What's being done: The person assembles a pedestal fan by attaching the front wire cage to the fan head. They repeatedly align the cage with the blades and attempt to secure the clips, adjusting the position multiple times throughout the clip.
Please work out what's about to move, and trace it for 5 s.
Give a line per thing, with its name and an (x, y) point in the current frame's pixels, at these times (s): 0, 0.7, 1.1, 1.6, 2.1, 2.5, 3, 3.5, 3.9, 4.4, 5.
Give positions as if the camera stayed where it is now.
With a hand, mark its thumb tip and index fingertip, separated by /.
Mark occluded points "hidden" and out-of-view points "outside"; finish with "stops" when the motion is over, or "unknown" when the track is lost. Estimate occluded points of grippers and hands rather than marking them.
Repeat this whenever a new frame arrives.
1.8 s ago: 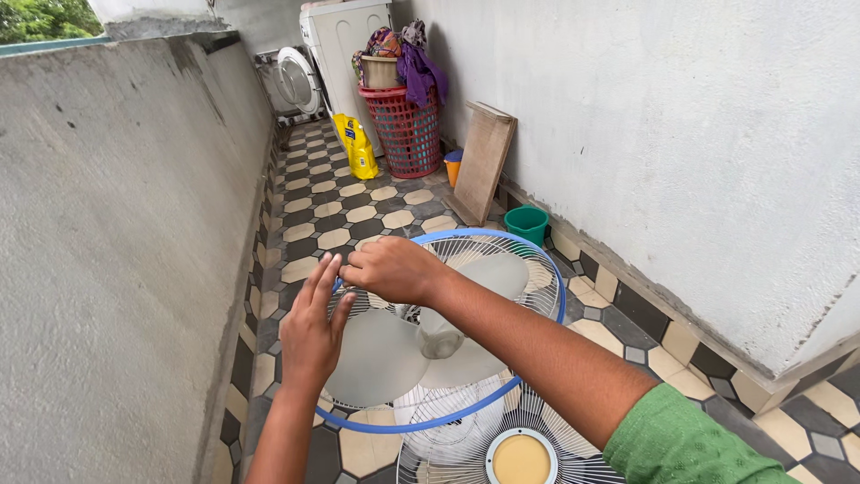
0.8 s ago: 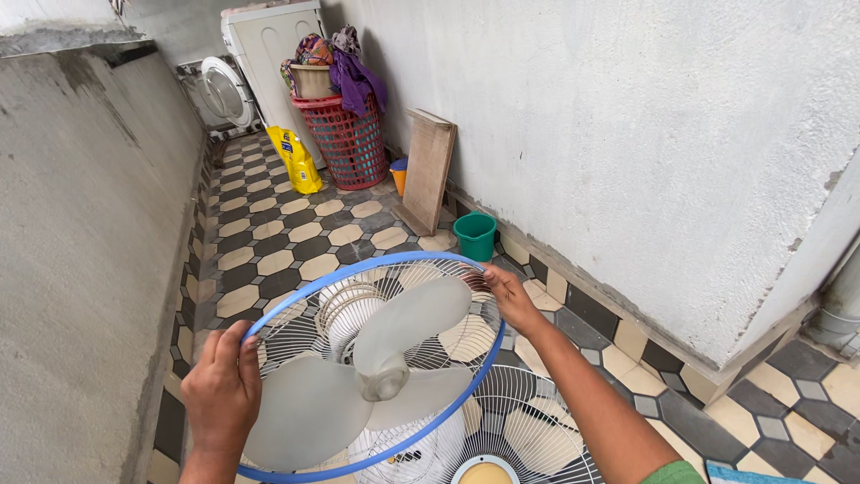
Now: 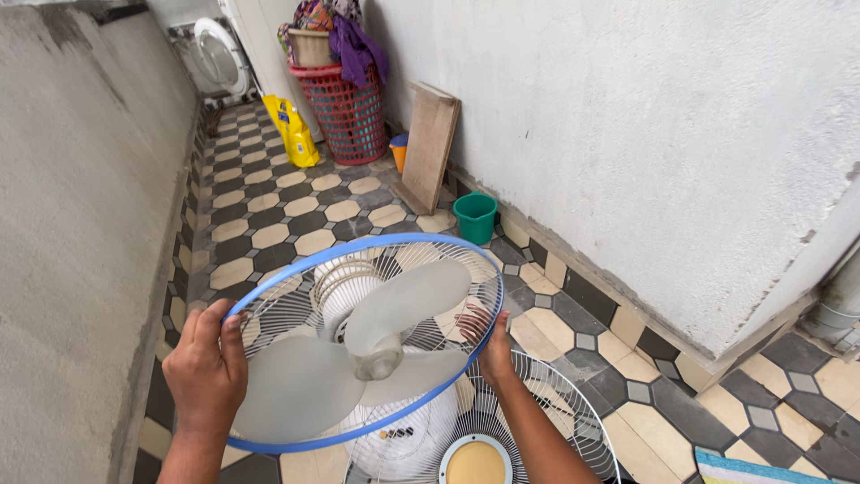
blue plastic fan rim ring: (360, 342) (394, 308) (400, 301) (403, 301) (398, 300) (402, 299) (417, 302) (415, 304) (409, 297) (413, 292) (340, 330)
left hand: (234, 312)/(230, 305) (239, 311)/(235, 302) (234, 310)/(230, 303) (237, 313)/(234, 306) (241, 313)/(236, 305) (239, 313)/(236, 305) (244, 319)/(242, 309) (245, 324)/(242, 312) (236, 309)/(223, 288) (228, 336)/(196, 309) (221, 393)/(202, 370)
right hand: (510, 311)/(469, 306) (441, 379)/(433, 376) (433, 389)/(433, 389) (419, 395)/(420, 389) (356, 418)/(359, 403) (355, 416)/(354, 407) (359, 407)/(360, 404) (358, 399)/(357, 399) (360, 405)/(359, 406) (368, 402)/(365, 403) (366, 478)/(352, 473)

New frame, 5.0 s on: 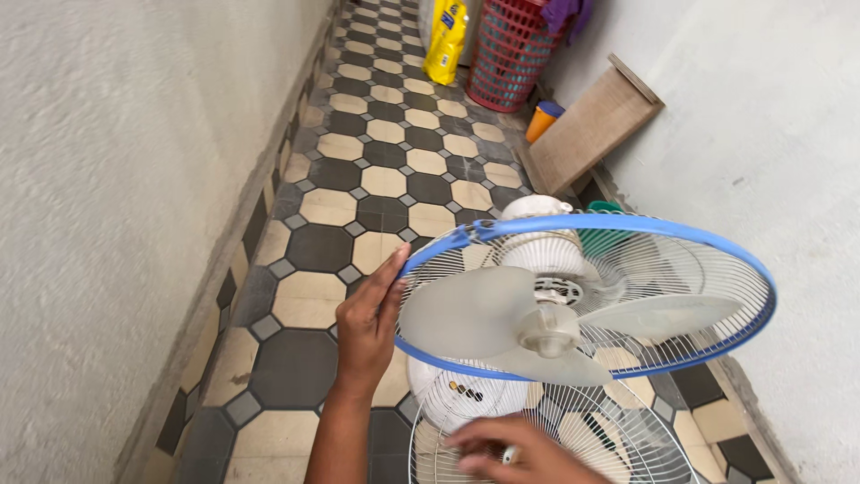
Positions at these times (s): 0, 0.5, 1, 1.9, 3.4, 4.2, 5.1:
blue plastic fan rim ring: (585, 297) (579, 307) (572, 302) (577, 295) (566, 278) (561, 274) (552, 272)
left hand: (404, 282)/(401, 247) (404, 320)/(397, 282) (389, 315)/(380, 309) (402, 325)/(393, 310) (485, 362)/(475, 356) (517, 370)/(514, 366) (542, 371)/(536, 366)
right hand: (482, 446)/(464, 431) (657, 228)/(665, 208) (657, 229)/(669, 214) (682, 232)/(686, 224) (694, 239)/(695, 224) stops

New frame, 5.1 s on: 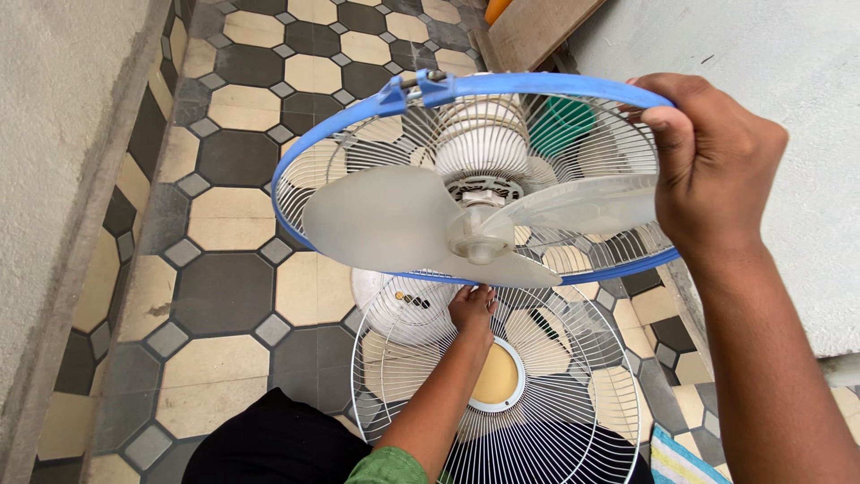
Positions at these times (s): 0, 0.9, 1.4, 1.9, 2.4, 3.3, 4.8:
blue plastic fan rim ring: (490, 180) (469, 182) (460, 185) (471, 179) (474, 168) (472, 186) (585, 228)
left hand: (489, 285)/(484, 281) (547, 289)/(539, 282) (552, 281)/(547, 278) (603, 275)/(598, 274) (621, 267)/(615, 260) (600, 256)/(613, 285) (498, 114)/(480, 76)
right hand: (644, 113)/(637, 99) (621, 111)/(627, 93) (627, 122)/(624, 103) (602, 102)/(607, 85) (620, 88)/(612, 76) (638, 98)/(630, 78) (699, 129)/(699, 96)

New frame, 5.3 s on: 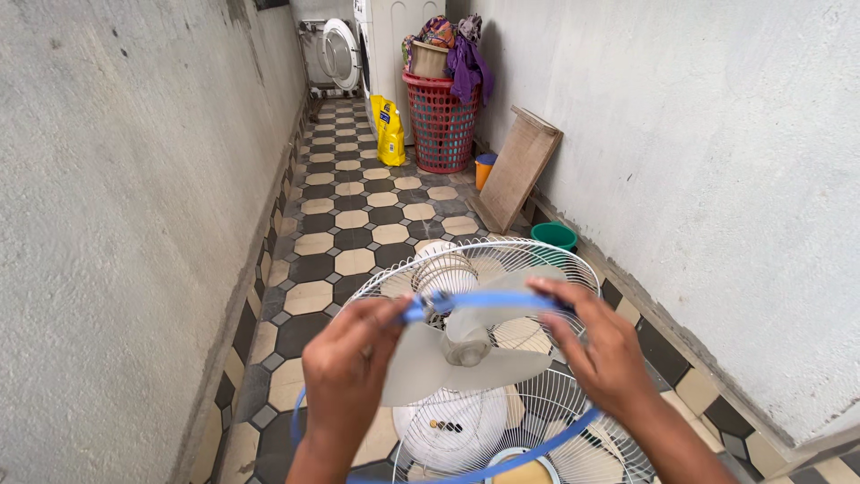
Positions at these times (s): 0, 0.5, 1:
blue plastic fan rim ring: (450, 393) (496, 465) (496, 478)
left hand: (403, 324)/(406, 298) outside/(520, 439) outside/(529, 471)
right hand: (540, 318)/(534, 283) (573, 456)/(560, 431) outside/(564, 456)

